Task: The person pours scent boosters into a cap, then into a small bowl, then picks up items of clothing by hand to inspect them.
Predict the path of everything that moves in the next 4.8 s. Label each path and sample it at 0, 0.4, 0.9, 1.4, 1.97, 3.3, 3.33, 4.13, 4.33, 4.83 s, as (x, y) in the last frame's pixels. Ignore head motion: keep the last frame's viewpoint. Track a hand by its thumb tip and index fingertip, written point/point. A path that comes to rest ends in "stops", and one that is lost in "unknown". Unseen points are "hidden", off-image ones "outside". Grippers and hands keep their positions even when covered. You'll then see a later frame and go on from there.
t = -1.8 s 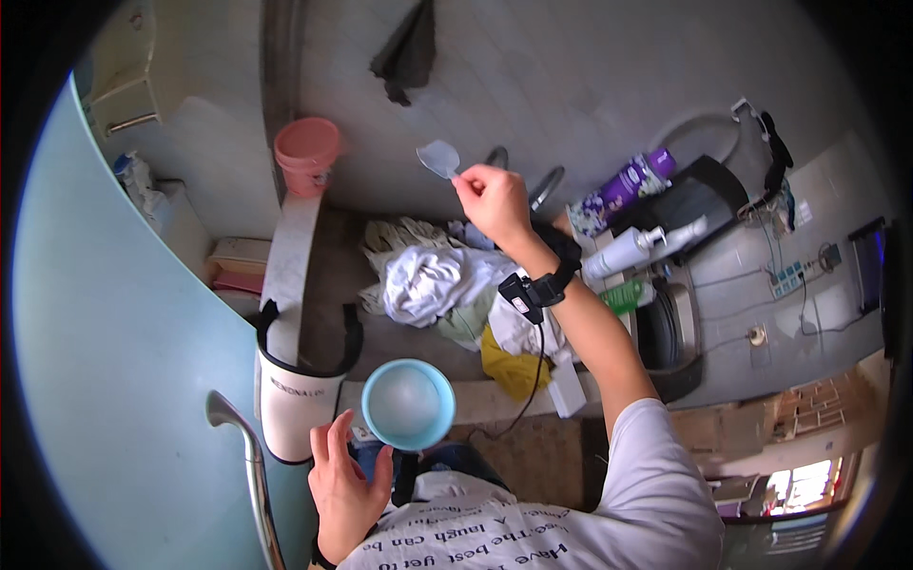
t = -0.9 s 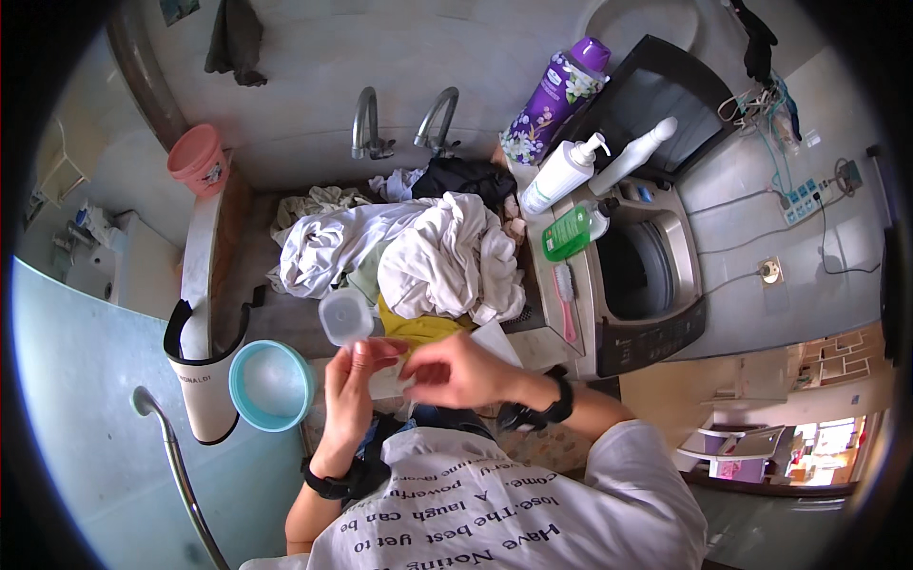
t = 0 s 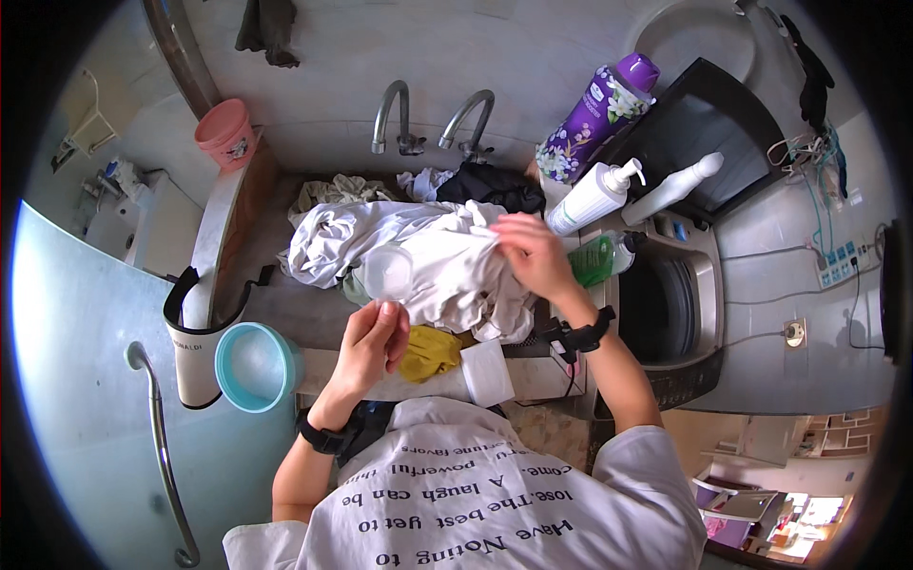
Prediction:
clear plastic scoop: (387, 275) (423, 265) (438, 270) (455, 269) (458, 273) (452, 257) (453, 258) (473, 263) (474, 260) (466, 256)
crumpled off-white garment: (465, 274) (509, 257) (473, 269) (476, 263) (473, 260) stops
left hand: (387, 297)/(403, 326) (421, 287)/(428, 318) (446, 291)/(443, 315) (457, 296)/(446, 298) (456, 305)/(447, 307) (457, 286)/(456, 306) (457, 289)/(455, 305) (462, 300)/(452, 299) (463, 297)/(453, 297) (460, 289)/(452, 290)
right hand: (505, 240)/(498, 235) (559, 179)/(549, 182) (459, 245)/(469, 214) (464, 251)/(457, 244) (474, 269)/(463, 249) (466, 256)/(474, 243) (466, 257)/(475, 245) (463, 267)/(454, 261) (466, 261)/(463, 256) (468, 246)/(461, 239)

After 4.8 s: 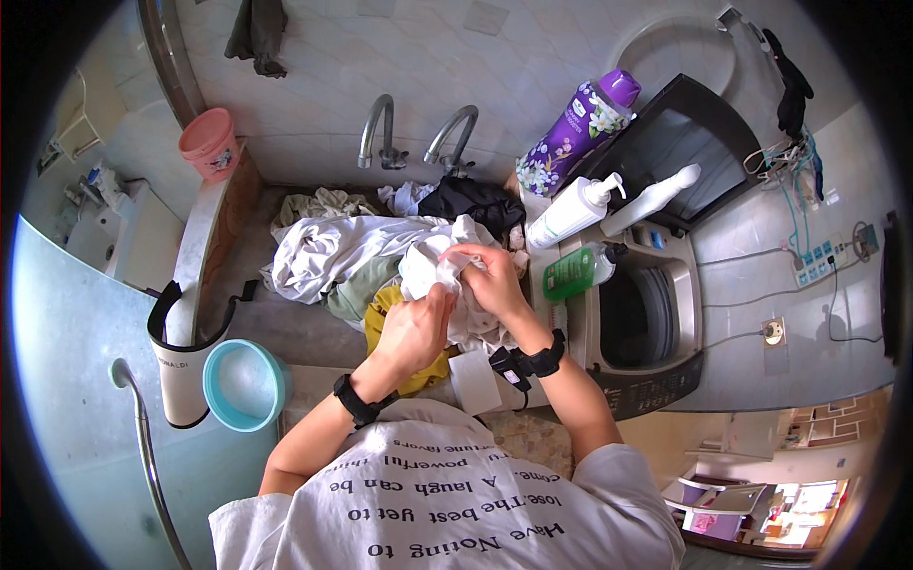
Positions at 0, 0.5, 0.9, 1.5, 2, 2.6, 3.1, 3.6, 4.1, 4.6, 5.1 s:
clear plastic scoop: (452, 271) (464, 283) (441, 266) (431, 266) (423, 284) (456, 299) (446, 289) (442, 276) (434, 268) (434, 274) (452, 286)
crumpled off-white garment: (452, 272) (458, 274) (468, 289) (461, 271) (481, 282) (471, 282) (468, 281) (466, 283) (471, 285) (455, 277) (464, 256)
left hand: (447, 303)/(439, 305) (445, 313)/(437, 309) (431, 286)/(434, 292) (439, 303)/(442, 295) (444, 304)/(442, 301) (449, 295)/(460, 293) (459, 303)/(444, 280) (444, 297)/(437, 265) (428, 274)/(423, 258) (418, 268)/(442, 262) (447, 297)/(445, 268)
right hand: (453, 261)/(446, 255) (459, 279)/(449, 277) (465, 282)/(470, 262) (455, 264)/(452, 259) (527, 227)/(507, 239) (504, 242)/(497, 244) (469, 285)/(474, 277) (454, 267)/(467, 254) (485, 246)/(497, 242) (443, 275)/(454, 265) (442, 290)/(450, 271)

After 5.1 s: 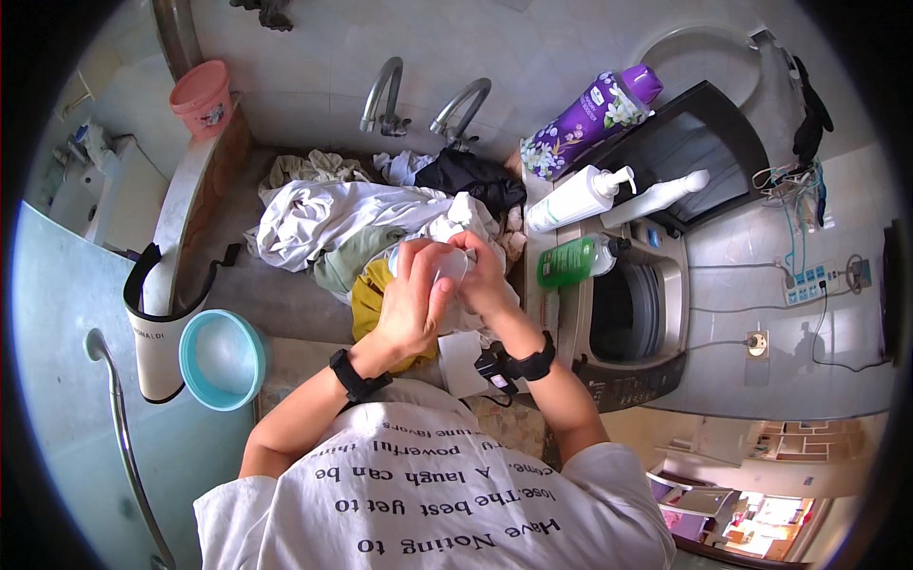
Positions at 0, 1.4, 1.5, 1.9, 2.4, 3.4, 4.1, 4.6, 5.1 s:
clear plastic scoop: (451, 266) (470, 272) (472, 272) (477, 276) (462, 270) (442, 260) (454, 272) (438, 264) (439, 267)
crumpled off-white garment: (464, 235) (467, 234) (468, 234) (468, 236) (458, 237) (473, 277) (471, 277) stops
left hand: (446, 278)/(445, 246) (478, 298)/(464, 240) (478, 301)/(461, 238) (489, 306)/(465, 253) (472, 295)/(451, 254) (443, 283)/(436, 238) (428, 293)/(453, 263) (435, 283)/(440, 240) (421, 248)/(452, 252)
right hand: (438, 268)/(447, 249) (471, 263)/(487, 251) (470, 263)/(483, 251) (480, 274)/(487, 256) (472, 295)/(459, 277) (480, 281)/(490, 256) (470, 259)/(465, 257) (462, 264)/(458, 258) (467, 267)/(479, 245)

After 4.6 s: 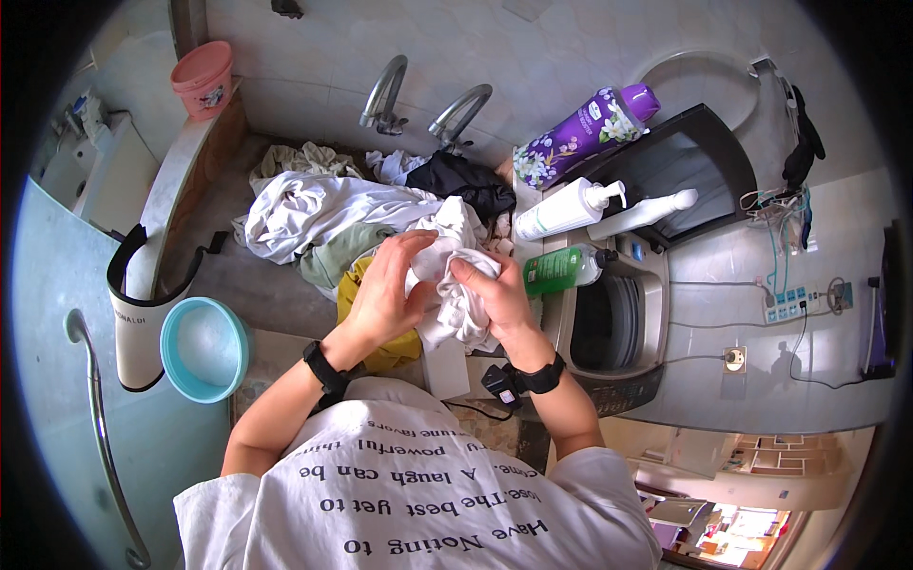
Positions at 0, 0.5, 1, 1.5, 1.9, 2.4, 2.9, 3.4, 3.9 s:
clear plastic scoop: (431, 264) (431, 268) (441, 262) (456, 287) (462, 281) (448, 284) (441, 280) (422, 276) (413, 274)
crumpled off-white garment: (458, 279) (459, 274) (455, 272) (453, 274) (454, 272) (454, 261) (460, 272) (474, 272) (449, 247)
left hand: (426, 283)/(435, 240) (415, 247)/(445, 253) (443, 277)/(436, 239) (426, 307)/(458, 273) (440, 301)/(436, 229) (457, 314)/(452, 257) (441, 303)/(442, 256) (397, 254)/(447, 256) (389, 247)/(418, 249)
right hand: (455, 266)/(450, 259) (460, 268)/(473, 247) (448, 252)/(462, 234) (444, 269)/(429, 261) (458, 272)/(465, 258) (457, 273)/(466, 255) (452, 281)/(448, 267) (498, 248)/(514, 241) (430, 297)/(421, 278)

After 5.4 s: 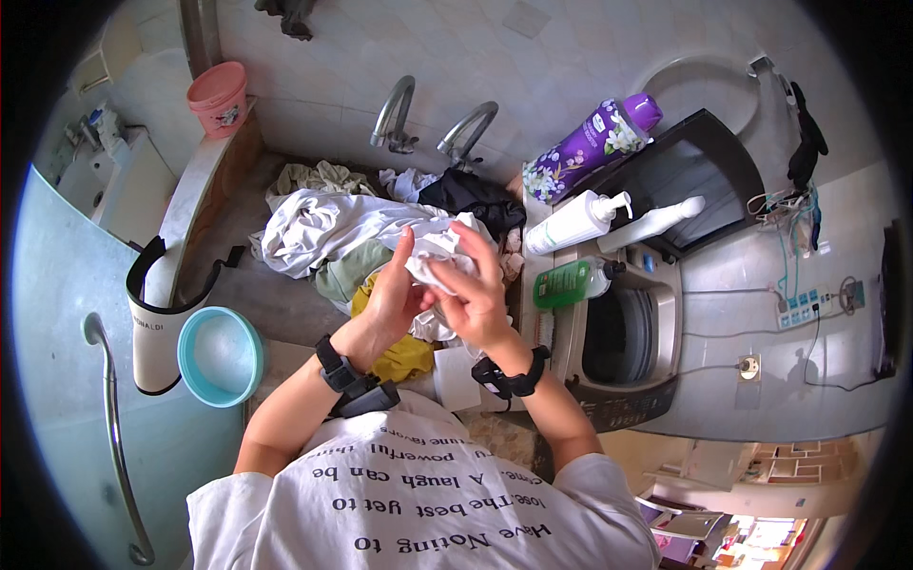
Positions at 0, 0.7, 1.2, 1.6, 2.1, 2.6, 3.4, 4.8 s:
clear plastic scoop: (424, 271) (446, 266) (467, 271) (457, 277) (425, 279) (419, 287) (431, 289) (409, 274)
crumpled off-white garment: (445, 262) (463, 279) (477, 282) (476, 285) (464, 273) (458, 268) (463, 270) (481, 281)
left hand: (406, 235)/(431, 262) (438, 263)/(449, 283) (454, 300)/(457, 295) (431, 264)/(449, 251) (405, 249)/(438, 261) (408, 247)/(424, 270) (418, 263)/(419, 275) (391, 225)/(442, 262)
right hand: (438, 280)/(432, 259) (479, 240)/(473, 226) (504, 231)/(483, 235) (479, 256)/(481, 249) (473, 246)/(484, 238) (446, 286)/(449, 271) (434, 303)/(422, 295) (518, 242)/(518, 220)

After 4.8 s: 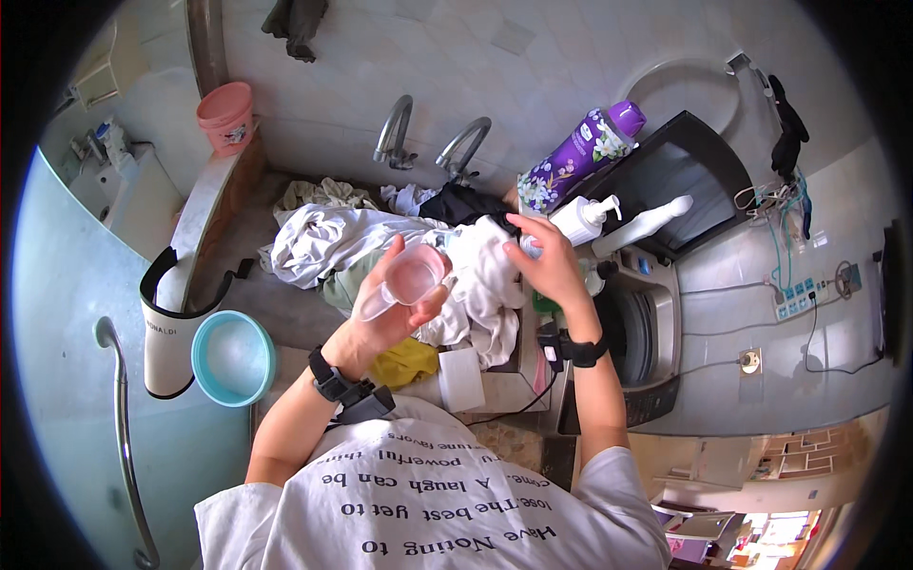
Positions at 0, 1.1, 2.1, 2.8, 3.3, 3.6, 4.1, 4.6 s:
clear plastic scoop: (409, 276) (264, 358) (278, 332) (317, 250) (416, 197) (421, 191) (429, 179) (383, 192)
light blue tub of white powder: (233, 358) (233, 358) (264, 336) (297, 271) (292, 282) (295, 277) (298, 277) (300, 271)
crumpled off-white garment: (479, 286) (453, 285) stops
left hand: (392, 233)/(440, 265) (204, 384)/(191, 369) (249, 355)/(233, 352) (265, 283)/(252, 283) (267, 297)/(253, 294) (271, 296)/(256, 291) (274, 293)/(260, 289) (277, 288)/(261, 283)
right hand: (511, 245)/(510, 225) (293, 378)/(297, 367) (296, 326)/(299, 332) (365, 246)/(358, 251) (437, 195)/(437, 202) (433, 195)/(437, 199) (424, 199)/(424, 195) (396, 207)/(399, 201)

